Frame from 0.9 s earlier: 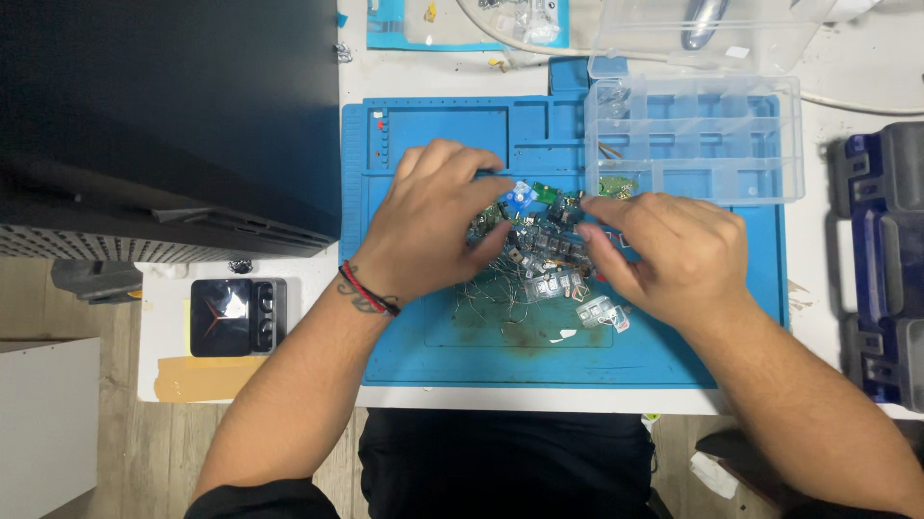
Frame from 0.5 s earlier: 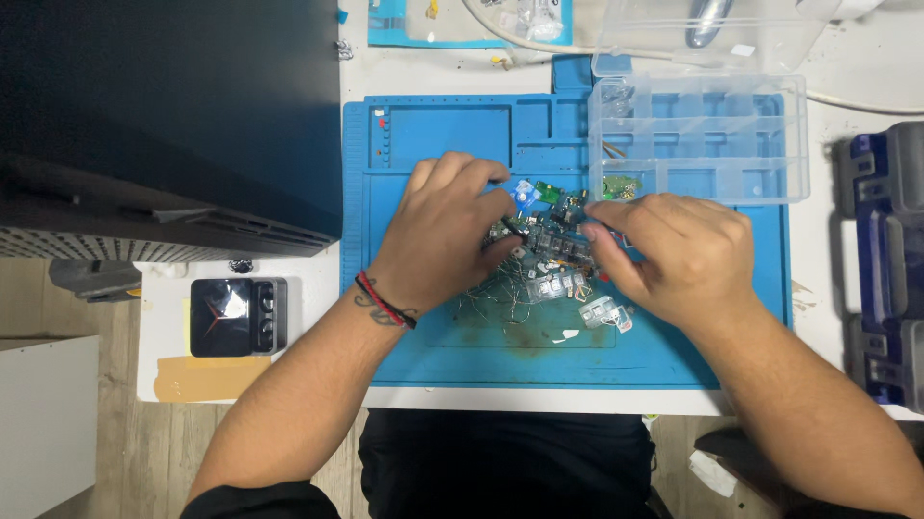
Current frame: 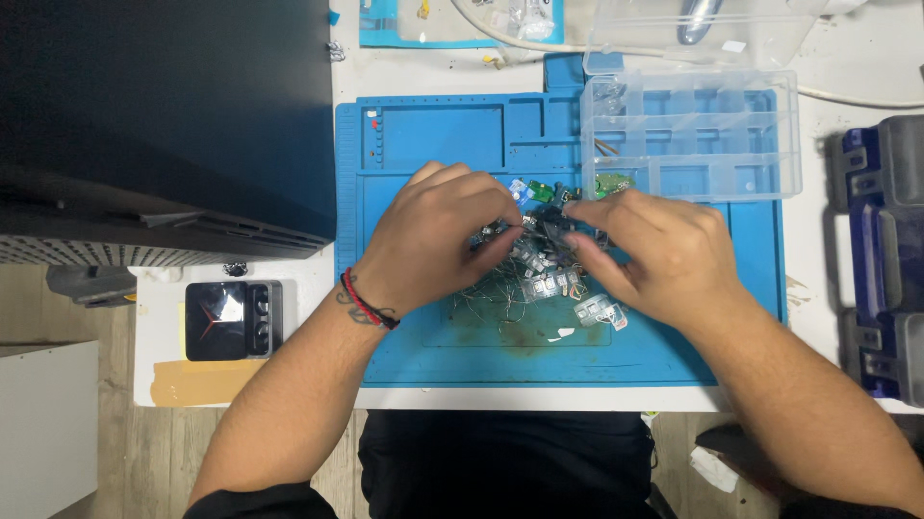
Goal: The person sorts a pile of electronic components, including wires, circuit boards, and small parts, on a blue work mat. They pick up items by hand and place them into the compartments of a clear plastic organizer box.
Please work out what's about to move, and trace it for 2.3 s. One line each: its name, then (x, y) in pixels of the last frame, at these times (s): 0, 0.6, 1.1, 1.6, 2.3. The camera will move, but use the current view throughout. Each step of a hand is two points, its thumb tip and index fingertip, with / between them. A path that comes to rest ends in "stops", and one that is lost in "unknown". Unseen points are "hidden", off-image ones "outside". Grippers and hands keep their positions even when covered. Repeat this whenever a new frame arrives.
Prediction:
thin dark circuit board strip: (547, 218) (549, 227) (560, 226) (618, 187) (633, 166)
left hand: (511, 234)/(515, 227) (524, 229)/(533, 222) (536, 234)/(546, 225) (539, 230)/(547, 212) (524, 212)/(527, 205)
right hand: (572, 227)/(572, 212) (566, 231)/(562, 224) (584, 219)/(581, 219) (652, 184)/(645, 190) (669, 168)/(664, 164)

